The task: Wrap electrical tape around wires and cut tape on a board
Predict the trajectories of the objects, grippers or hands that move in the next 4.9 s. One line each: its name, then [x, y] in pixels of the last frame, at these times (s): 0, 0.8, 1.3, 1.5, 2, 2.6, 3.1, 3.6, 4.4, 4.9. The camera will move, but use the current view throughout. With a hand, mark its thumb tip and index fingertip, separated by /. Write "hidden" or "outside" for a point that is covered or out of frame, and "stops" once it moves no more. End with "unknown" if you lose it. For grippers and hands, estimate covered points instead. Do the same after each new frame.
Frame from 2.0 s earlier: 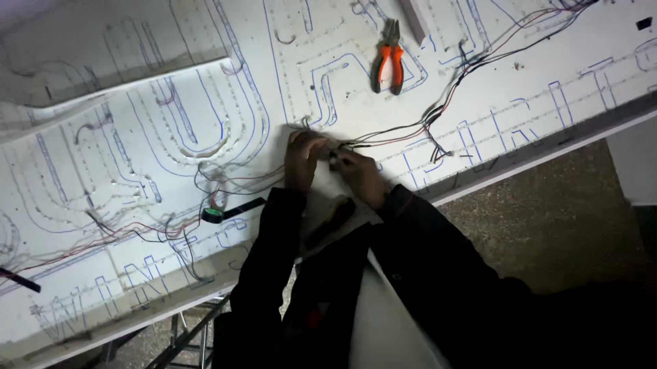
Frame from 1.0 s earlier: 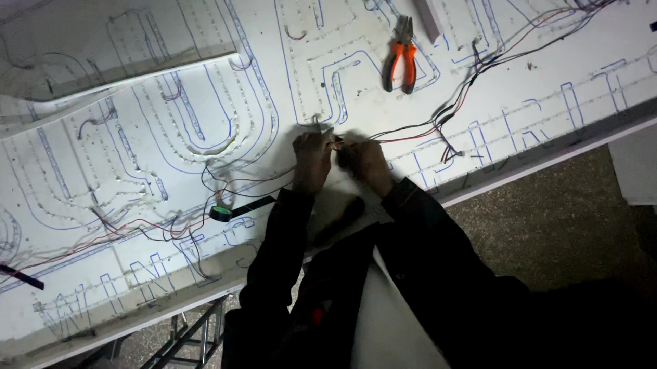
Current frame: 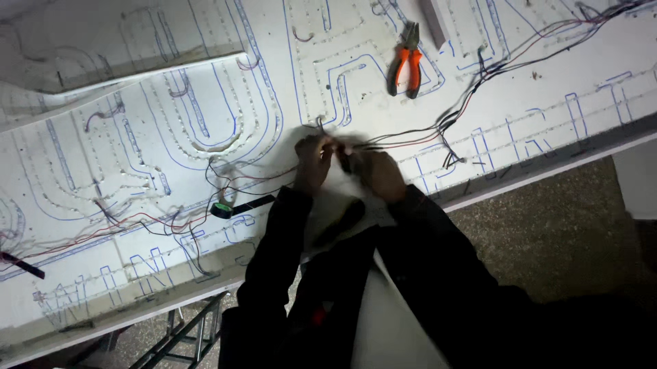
short strip of black electrical tape: [345, 160] [338, 153] [341, 143] [342, 131] [341, 120] [343, 143] [342, 146] [335, 143] [347, 128] [349, 138]
left hand: [336, 143]/[336, 141] [336, 141]/[339, 137] [333, 141]/[337, 141] [338, 146]/[341, 143] [344, 142]/[339, 140] [331, 146]/[334, 142] [334, 145]/[339, 152] [336, 142]/[340, 137] [344, 139]/[344, 126] [343, 143]/[345, 133]
right hand: [353, 159]/[360, 166] [341, 151]/[329, 150] [343, 135]/[348, 138] [341, 133]/[346, 135] [344, 125]/[345, 127] [347, 143]/[345, 134] [336, 154]/[341, 149] [338, 149]/[334, 149] [350, 120]/[353, 127] [350, 140]/[352, 121]

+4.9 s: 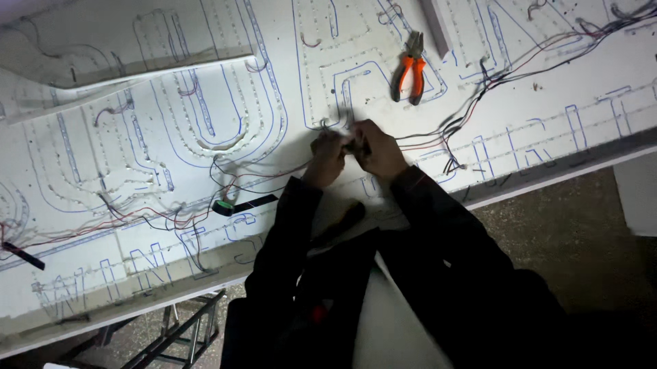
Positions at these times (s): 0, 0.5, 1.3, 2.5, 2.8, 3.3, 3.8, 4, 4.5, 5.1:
right hand: [353, 146]/[355, 128] [348, 158]/[349, 151] [353, 145]/[354, 145] [358, 150]/[360, 147] [353, 151]/[351, 146] [348, 154]/[345, 148] [356, 135]/[358, 134] stops

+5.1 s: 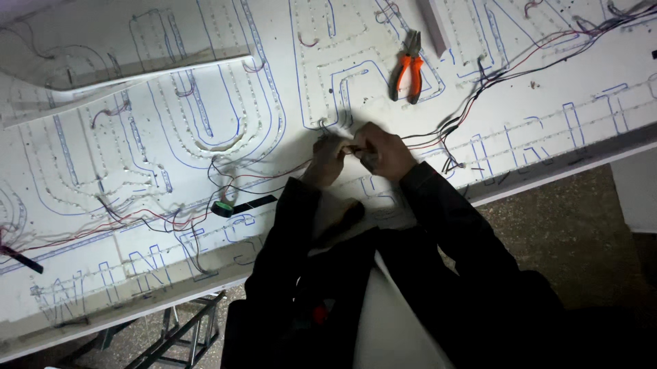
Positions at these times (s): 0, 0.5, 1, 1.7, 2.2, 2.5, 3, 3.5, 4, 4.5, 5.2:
short strip of black electrical tape: [354, 150] [352, 147] [357, 148] [347, 150] [340, 151] stops
left hand: [346, 147]/[350, 143] [348, 145]/[349, 146] [349, 146]/[351, 145] [341, 153]/[343, 150] [278, 197]/[273, 196] [280, 193]/[275, 193] [274, 201]/[276, 199] [280, 199]/[280, 204] [249, 222]/[251, 223] [245, 206]/[238, 203] [247, 207]/[248, 210]
right hand: [360, 151]/[359, 137] [353, 154]/[349, 149] [375, 118]/[367, 139] [355, 154]/[356, 151] [370, 143]/[373, 145] [355, 151]/[355, 154] [324, 180]/[329, 180] [314, 185]/[320, 189] [313, 186]/[319, 189] [313, 227]/[319, 201] [276, 207]/[288, 207]

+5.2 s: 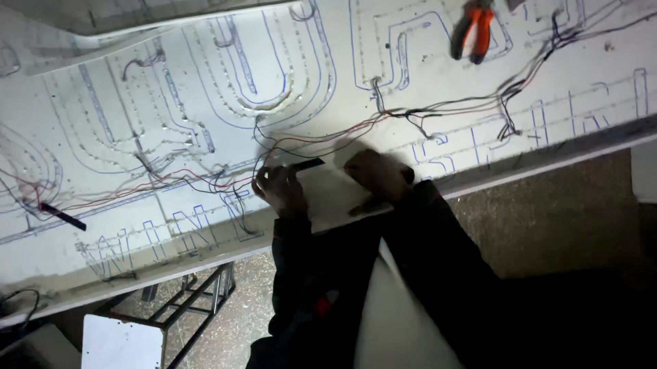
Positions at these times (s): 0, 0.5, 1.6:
right hand: [337, 171]/[346, 170] [348, 165]/[351, 167] [321, 174]/[325, 160]

